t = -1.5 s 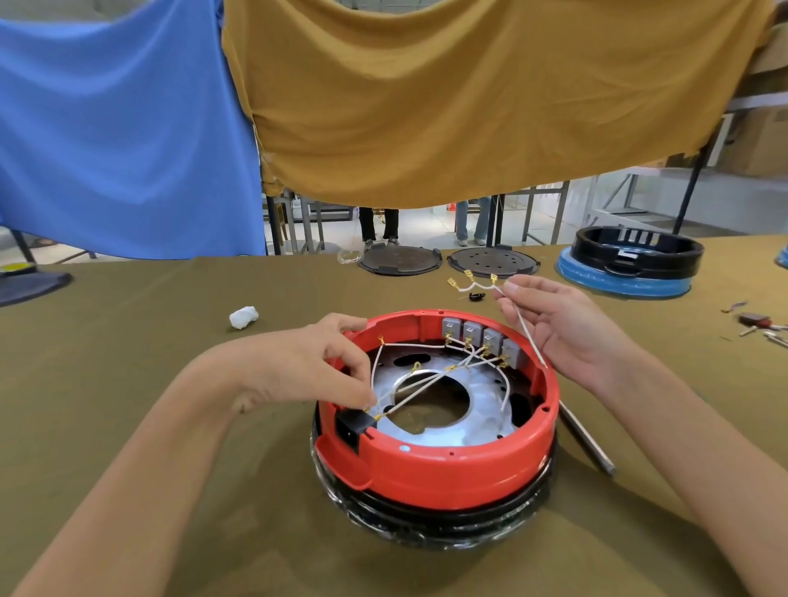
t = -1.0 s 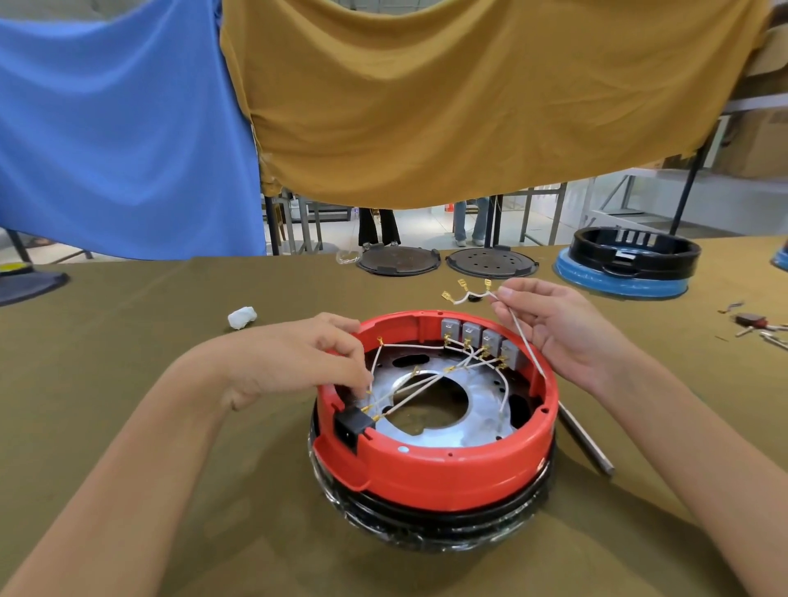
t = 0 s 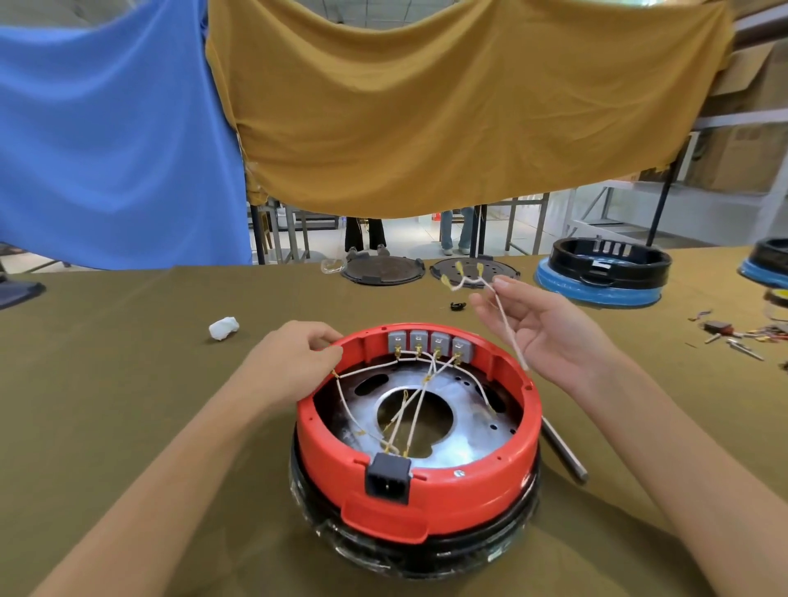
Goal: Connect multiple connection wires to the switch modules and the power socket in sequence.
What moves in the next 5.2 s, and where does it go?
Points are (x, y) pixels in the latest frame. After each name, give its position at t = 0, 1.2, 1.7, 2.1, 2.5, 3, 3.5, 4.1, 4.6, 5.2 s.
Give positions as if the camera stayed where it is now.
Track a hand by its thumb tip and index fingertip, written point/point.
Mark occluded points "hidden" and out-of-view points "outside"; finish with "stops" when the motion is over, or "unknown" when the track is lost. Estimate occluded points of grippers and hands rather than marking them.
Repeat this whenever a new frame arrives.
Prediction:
round red and black cooker housing: (416, 441) (433, 447) (433, 447) (433, 447) (433, 447) (433, 447) (433, 447) (433, 447) (450, 467) (450, 469)
white jumper wire with brass terminals: (490, 288) (449, 301) (450, 310) (445, 315) (431, 329) (444, 324) (429, 333) (426, 351) (424, 366) (425, 364)
left hand: (342, 345)/(356, 345) (390, 307)/(403, 323) (404, 329)/(402, 305) (405, 327)/(411, 287) (395, 322)/(405, 317) (405, 332)/(409, 324) (400, 331)/(399, 327) (363, 341)/(383, 317) (382, 362)/(387, 343) (391, 361)/(388, 345)
right hand: (494, 288)/(487, 282) (454, 297)/(463, 290) (457, 307)/(452, 292) (453, 313)/(448, 298) (466, 291)/(450, 295) (448, 328)/(442, 318) (410, 328)/(406, 326) (403, 339)/(410, 346) (398, 358)/(406, 365) (402, 359)/(407, 369)

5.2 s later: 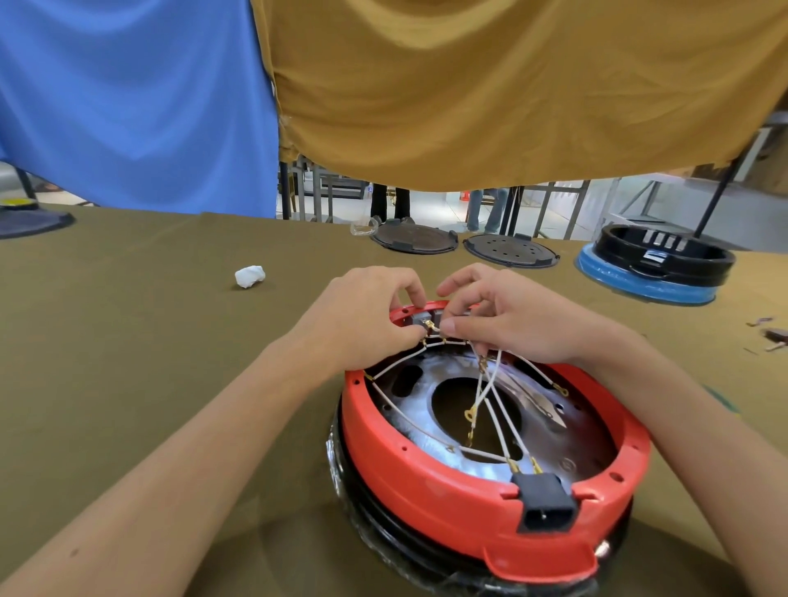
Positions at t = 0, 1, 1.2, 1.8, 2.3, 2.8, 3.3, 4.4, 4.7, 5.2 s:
left hand: (429, 325)/(426, 308) (431, 326)/(427, 308) (433, 324)/(426, 308) (426, 318)/(425, 309) (427, 321)/(433, 319) (439, 323)/(435, 320) stops
right hand: (441, 324)/(443, 336) (440, 325)/(441, 336) (436, 326)/(437, 337) (428, 323)/(434, 332) (450, 327)/(448, 307) (459, 330)/(456, 304) (458, 335)/(465, 305) (457, 338)/(465, 309) (459, 337)/(465, 309) (451, 327)/(458, 298)

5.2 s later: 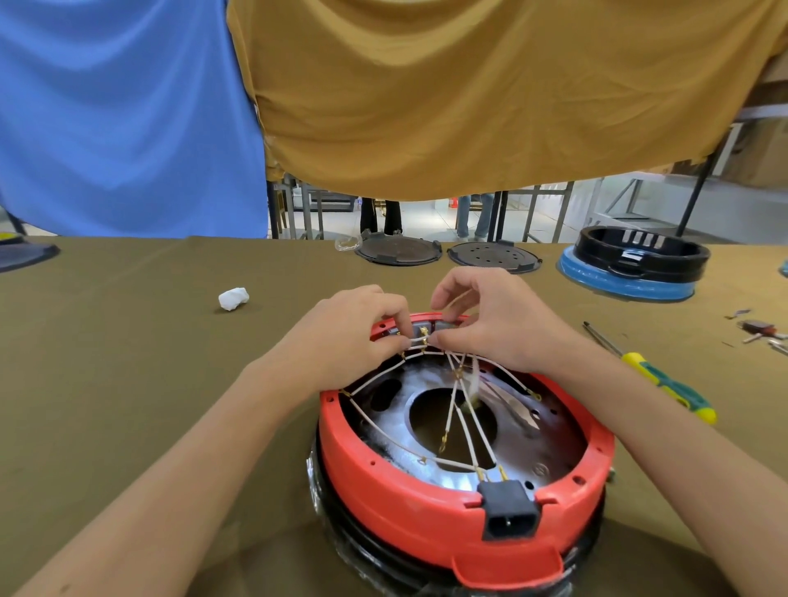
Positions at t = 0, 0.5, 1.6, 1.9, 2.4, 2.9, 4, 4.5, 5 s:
left hand: (415, 336)/(414, 339) (413, 333)/(412, 334) (425, 348)/(434, 343) stops
right hand: (429, 339)/(433, 311) (422, 331)/(428, 309) (440, 342)/(448, 341) (443, 345)/(446, 342) (447, 349)/(449, 343) (446, 350)/(448, 344) (445, 349)/(446, 344) (445, 342)/(441, 335) (444, 338)/(431, 326)

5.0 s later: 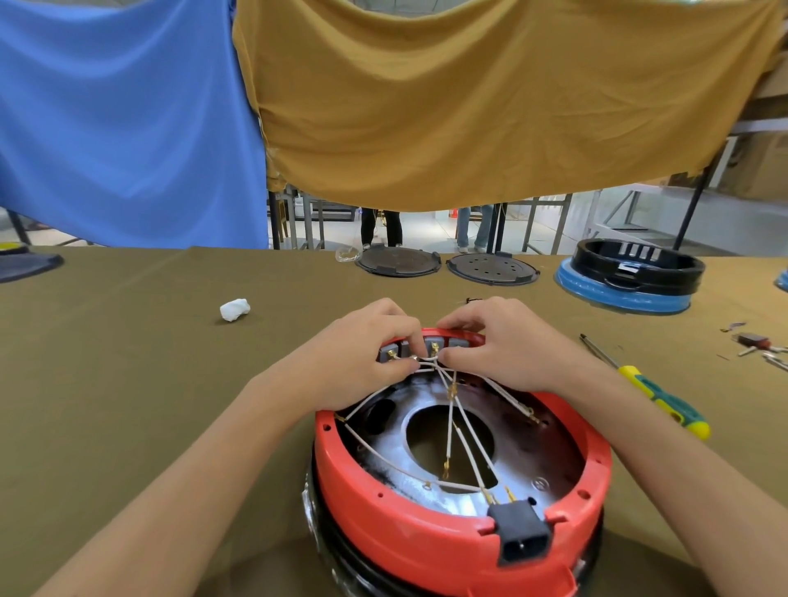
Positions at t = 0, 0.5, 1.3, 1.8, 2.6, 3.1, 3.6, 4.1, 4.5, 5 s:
left hand: (423, 363)/(428, 361) (421, 359)/(431, 356) (421, 352)/(433, 351) (420, 354)/(422, 326) (401, 356)/(408, 329) (409, 357)/(432, 358) stops
right hand: (441, 351)/(429, 339) (439, 350)/(429, 335) (430, 354)/(427, 334) (427, 353)/(424, 321) (459, 324)/(455, 317) (430, 361)/(434, 356) (437, 362)/(440, 359) (435, 364)/(437, 359) (438, 365)/(437, 353) (436, 365)/(439, 360)

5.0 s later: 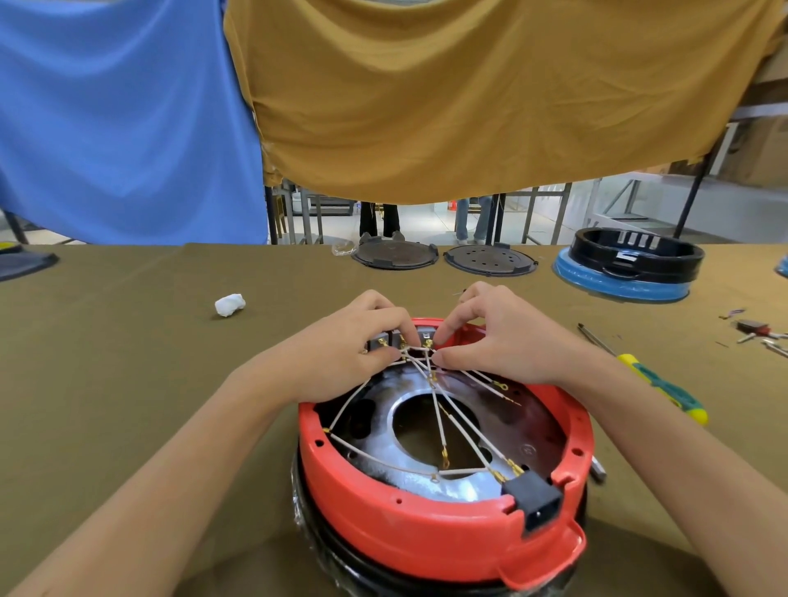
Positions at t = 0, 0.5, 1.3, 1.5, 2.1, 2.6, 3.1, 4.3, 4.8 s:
left hand: (406, 349)/(426, 349) (404, 350)/(423, 349) (420, 351)/(421, 352) (431, 349)/(420, 348) (425, 348)/(417, 350) (422, 350)/(416, 351) (420, 351)/(413, 352) (423, 342)/(413, 346) (412, 345)/(419, 312)
right hand: (430, 356)/(434, 351) (431, 355)/(430, 344) (430, 348)/(422, 341) (425, 349)/(430, 331) (433, 354)/(429, 342) (434, 354)/(428, 344) (434, 354)/(426, 345) (418, 341)/(419, 319) (421, 338)/(412, 315)

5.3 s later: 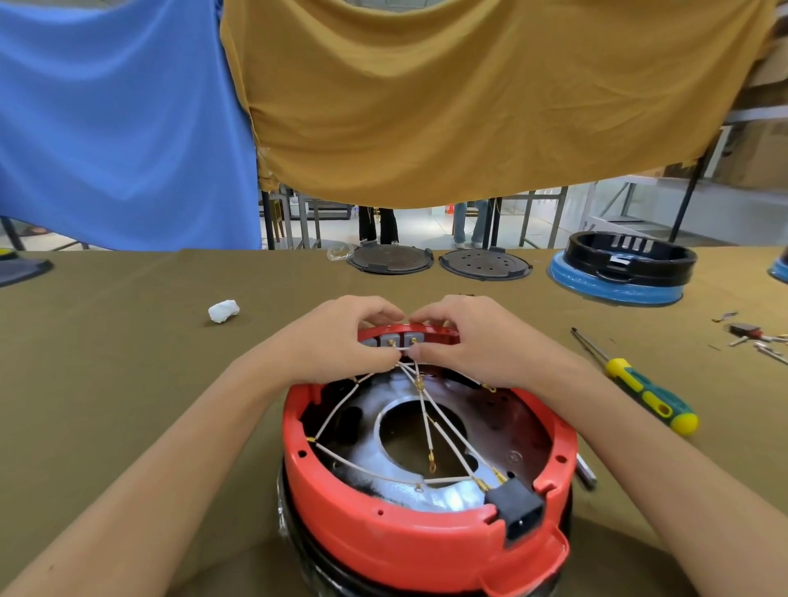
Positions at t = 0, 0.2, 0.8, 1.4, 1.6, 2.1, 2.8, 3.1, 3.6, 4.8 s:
round red and black cooker housing: (427, 464) (423, 462) (424, 458) (427, 460) (427, 461) (422, 458) (420, 448) (421, 449) (401, 413) (392, 401)
left hand: (398, 350)/(409, 318) (391, 351)/(407, 325) (379, 347)/(397, 321) (374, 355)/(399, 321) (376, 357)/(403, 322) (360, 347)/(391, 326) (359, 342)/(386, 321) (355, 345)/(384, 325) (303, 348)/(302, 320) (295, 304)/(300, 311)
right hand: (405, 344)/(402, 319) (403, 342)/(405, 326) (437, 324)/(456, 346) (427, 351)/(446, 375) (428, 336)/(434, 343) (447, 466)/(485, 477) (468, 447)/(493, 454) (483, 459)/(500, 453) (501, 436)/(526, 386) (498, 388)/(509, 388)

